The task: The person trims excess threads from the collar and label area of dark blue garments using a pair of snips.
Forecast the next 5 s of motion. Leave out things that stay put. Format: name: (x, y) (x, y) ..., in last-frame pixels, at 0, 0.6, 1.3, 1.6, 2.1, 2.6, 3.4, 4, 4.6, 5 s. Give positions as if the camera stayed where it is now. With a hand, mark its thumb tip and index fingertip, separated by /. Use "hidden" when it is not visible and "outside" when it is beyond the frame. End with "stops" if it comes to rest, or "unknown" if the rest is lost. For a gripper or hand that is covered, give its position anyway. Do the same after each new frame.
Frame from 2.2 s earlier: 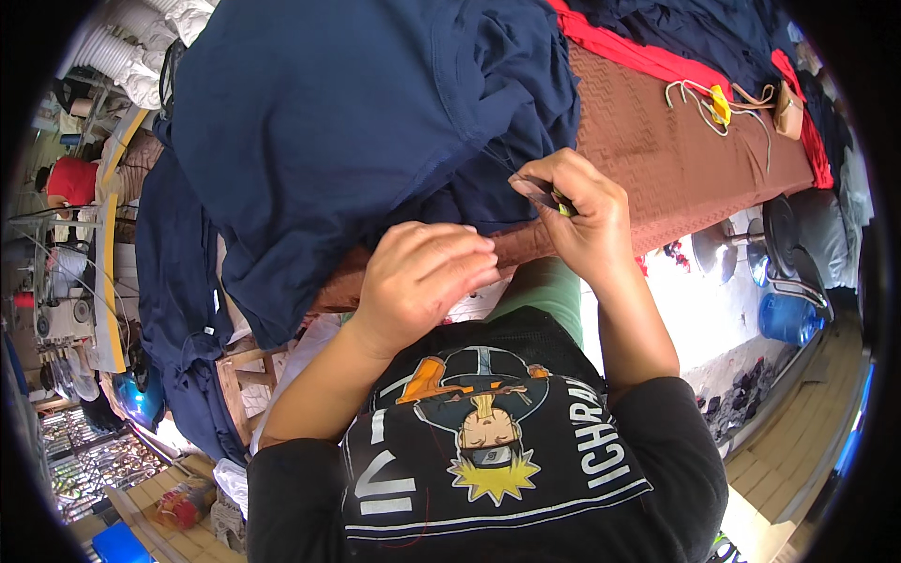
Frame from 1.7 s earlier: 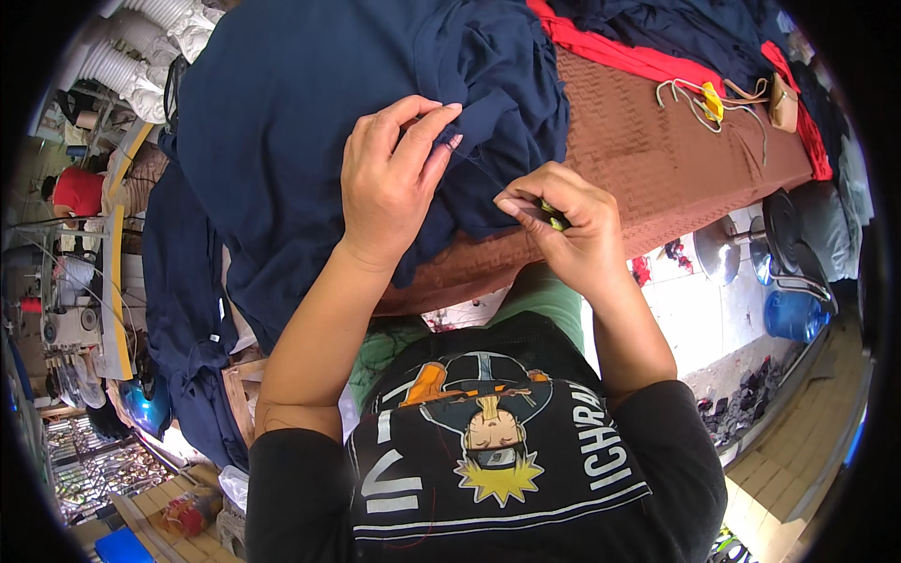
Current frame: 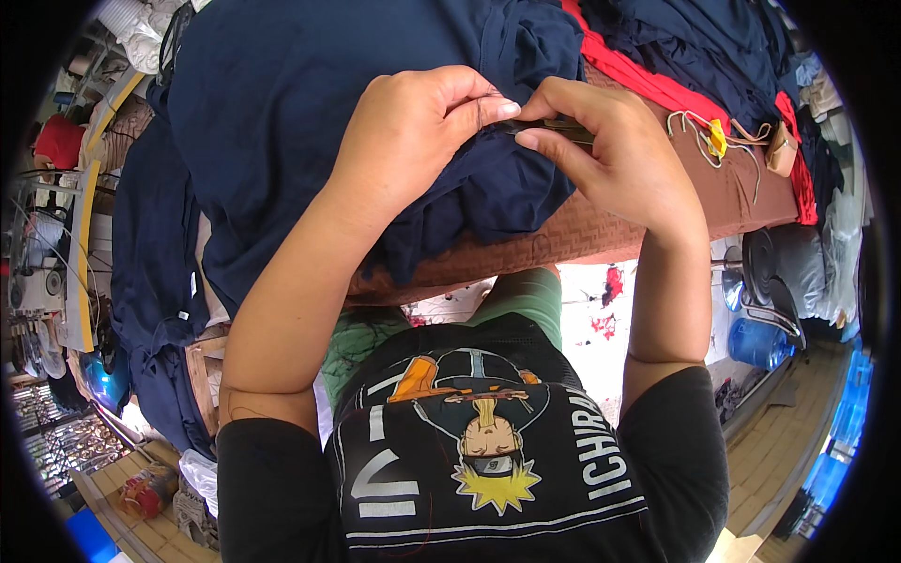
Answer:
yellow-green thread snips: (552, 131) (552, 137) (522, 192) (484, 193) (500, 204) (486, 191) (507, 164) (504, 97) (576, 112) (536, 104)
navy blue shirt: (369, 120) (372, 119) (391, 142) (372, 151) (367, 159) (355, 165) (349, 121) (328, 99) (353, 96) (370, 94)
left hand: (496, 107)/(488, 107) (500, 111)/(485, 104) (371, 284)/(389, 238) (373, 234)/(379, 213) (419, 197)/(414, 185) (420, 253)/(433, 229) (416, 154)/(407, 104) (390, 121)/(398, 123) (379, 304)/(375, 266) (450, 82)/(466, 73)
right hand: (529, 139)/(539, 118) (520, 144)/(529, 124) (476, 203)/(488, 166) (444, 191)/(444, 190) (473, 209)/(488, 185) (472, 191)/(483, 176) (481, 159)/(483, 124) (462, 105)/(489, 73) (546, 111)/(562, 99) (494, 105)/(501, 137)

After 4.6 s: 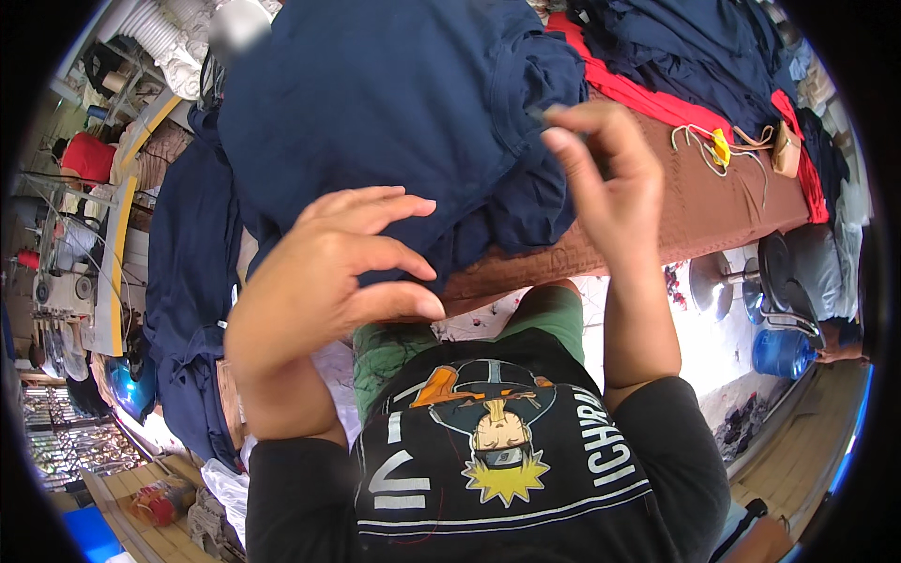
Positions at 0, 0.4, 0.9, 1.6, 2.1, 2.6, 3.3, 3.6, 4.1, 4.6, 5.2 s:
yellow-green thread snips: (570, 131) (542, 129) (565, 149) (493, 314) (377, 408) (478, 395) (557, 159) (557, 179) (561, 184) (548, 180) (614, 172)
navy blue shirt: (391, 127) (401, 127) (417, 118) (370, 157) (343, 156) (390, 159) (424, 116) (431, 108) (422, 114) (425, 112) (443, 113)
left hand: (416, 298)/(412, 268) (468, 115)/(481, 105) (475, 232)/(470, 225) (544, 90)/(529, 79) (558, 105)/(548, 96) (537, 97)/(523, 82) (504, 176)/(503, 151) (502, 177)/(498, 145) (494, 178)/(494, 142) (495, 179)/(496, 159) outside/(530, 2)
right hand: (546, 133)/(558, 121) (506, 132)/(515, 160) (536, 134)/(533, 167) (461, 305)/(431, 302) (373, 409)/(325, 427) (495, 397)/(476, 375) (523, 159)/(512, 160) (519, 169)/(525, 156) (530, 189)/(555, 155) (532, 183)/(543, 163) (579, 152)/(582, 147)

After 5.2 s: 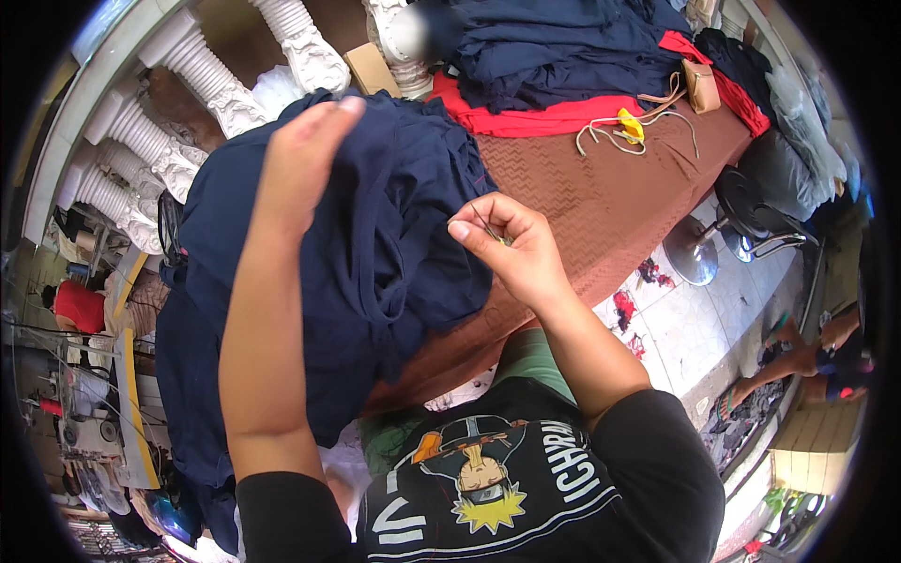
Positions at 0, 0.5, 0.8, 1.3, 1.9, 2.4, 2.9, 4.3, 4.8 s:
yellow-green thread snips: (493, 231) (431, 195) (389, 173) (428, 225) (473, 289) (493, 275) (503, 292) (512, 275) (427, 318)
navy blue shirt: (338, 239) (290, 273) (268, 294) (292, 280) (314, 269) (322, 261) (326, 260) (327, 271) (320, 279)
left hand: (353, 102)/(363, 113) (331, 253)/(332, 230) (322, 232)/(305, 207) (387, 299)/(349, 271) (383, 286)/(377, 276) (383, 422)/(356, 380) (409, 309)/(400, 308) (400, 332)/(400, 323) (406, 339)/(404, 326)
right hand: (452, 229)/(457, 222) (398, 257)/(394, 253) (347, 178)/(358, 190) (434, 267)/(439, 260) (433, 296)/(424, 289) (462, 265)/(457, 259) (473, 288)/(464, 292) (480, 284)/(484, 254) (427, 322)/(412, 302)

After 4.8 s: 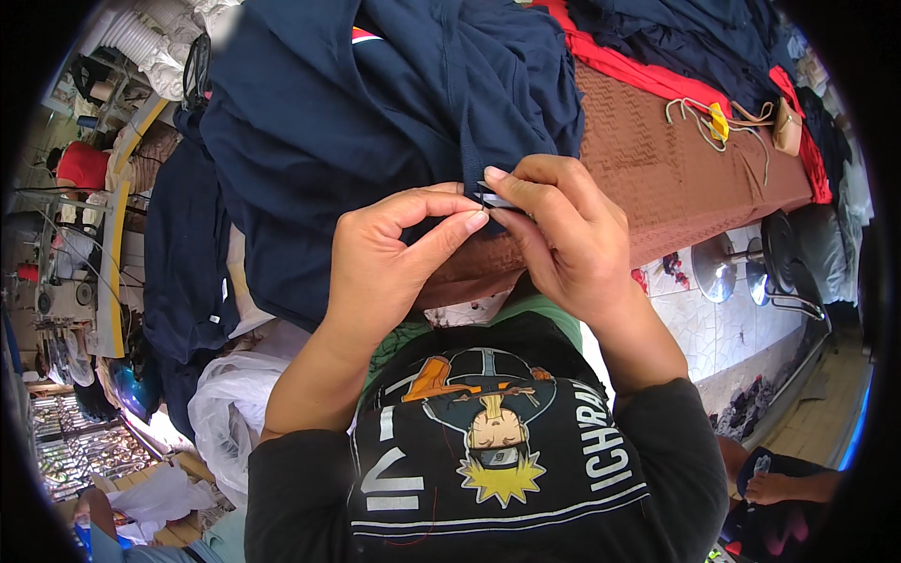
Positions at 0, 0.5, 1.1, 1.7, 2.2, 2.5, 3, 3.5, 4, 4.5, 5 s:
yellow-green thread snips: (510, 204) (589, 183) (572, 196) (569, 173) (535, 191) (608, 147) (603, 75) (606, 162) (594, 166) (580, 186) (569, 210)
navy blue shirt: (387, 120) (394, 125) (385, 124) (368, 135) (366, 139) (364, 148) (359, 118) (403, 107) (409, 112) (408, 118) (405, 126)
left hand: (475, 222)/(474, 207) (388, 301)/(372, 282) (475, 203)/(461, 188) (461, 170)/(455, 177) (471, 159)/(466, 164) (370, 352)/(339, 279) (467, 199)/(458, 187) (410, 268)/(415, 262) (517, 165)/(515, 152) (520, 135)/(521, 130) (401, 198)/(435, 226)
right hand: (504, 210)/(502, 177) (557, 186)/(568, 145) (528, 185)/(535, 172) (546, 197)/(552, 152) (516, 208)/(518, 177) (574, 165)/(590, 134) (518, 85)/(520, 97) (575, 146)/(564, 152) (552, 161)/(539, 159) (554, 192)/(570, 169) (527, 208)/(533, 193)

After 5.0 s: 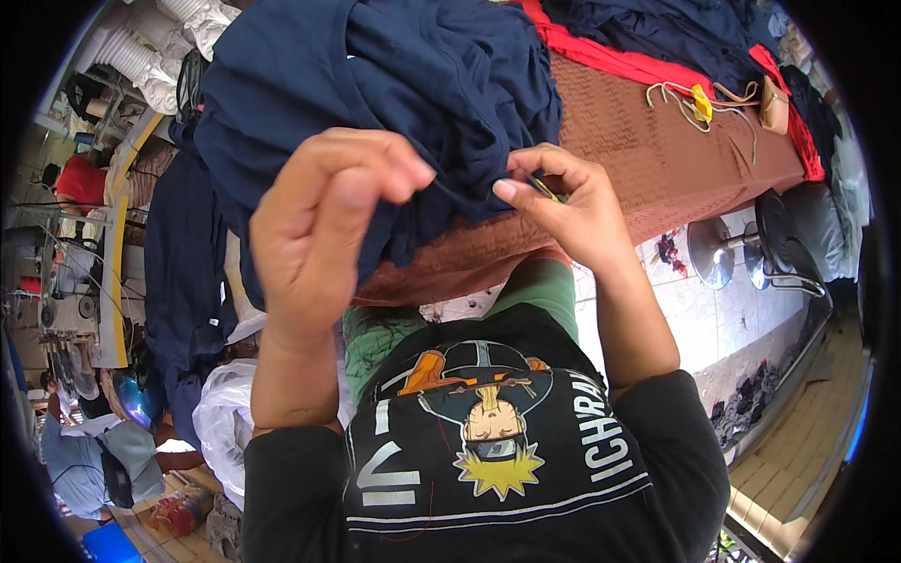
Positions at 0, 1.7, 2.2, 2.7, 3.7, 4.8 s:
yellow-green thread snips: (542, 189) (578, 152) (568, 206) (564, 158) hidden (559, 45)
navy blue shirt: (377, 120) (363, 127) (359, 143) (348, 139) (331, 26) (377, 100)
left hand: (356, 168)/(397, 198) (425, 157)/(416, 138) (472, 267)/(459, 257) (355, 93)/(374, 85) unknown
right hand: (501, 189)/(506, 175) (527, 140)/(529, 123) (527, 204)/(539, 161) (503, 141)/(517, 135) unknown

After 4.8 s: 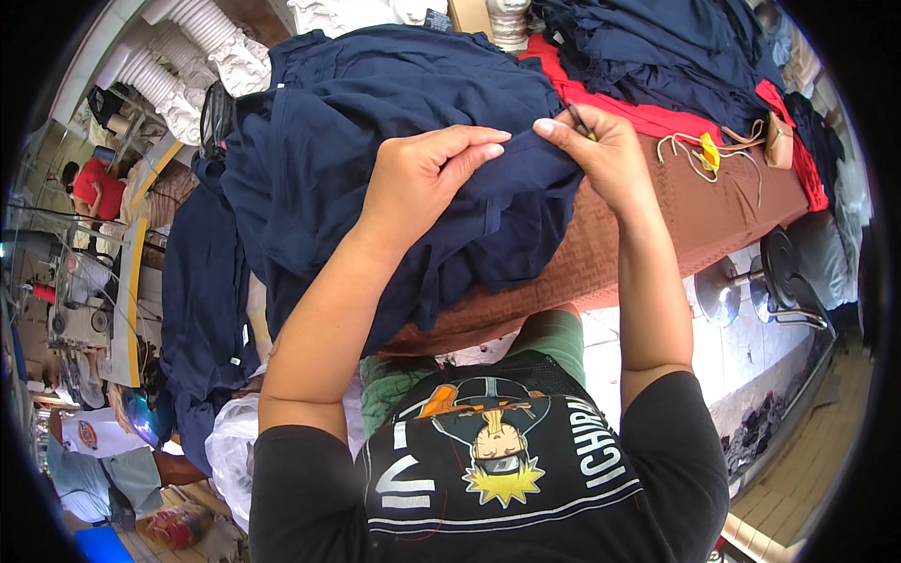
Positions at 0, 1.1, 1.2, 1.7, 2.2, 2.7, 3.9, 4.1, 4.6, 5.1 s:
yellow-green thread snips: (580, 124) (563, 137) (570, 134) (502, 182) (523, 223) hidden (487, 182) (495, 183) (484, 174) (486, 155)
navy blue shirt: (408, 176) (398, 194) (394, 197) (383, 205) (378, 205) (381, 176) (403, 184) (403, 187) (400, 189) (397, 193)
left hand: (486, 148)/(495, 127) (451, 124)/(452, 124) (441, 112)/(444, 114) (459, 162)/(469, 152) (305, 256)/(286, 235) (298, 94)/(291, 96) (424, 174)/(423, 167) (415, 165)/(416, 174) (444, 210)/(438, 172) (429, 163)/(416, 165)
right hand: (532, 127)/(547, 140) (531, 129)/(550, 119) (533, 131)/(550, 115) (495, 185)/(501, 167) (505, 220)/(501, 183) (594, 50)/(590, 35) (467, 187)/(465, 171) (468, 186)/(470, 171) (459, 181)/(462, 164) (453, 168)/(471, 141)

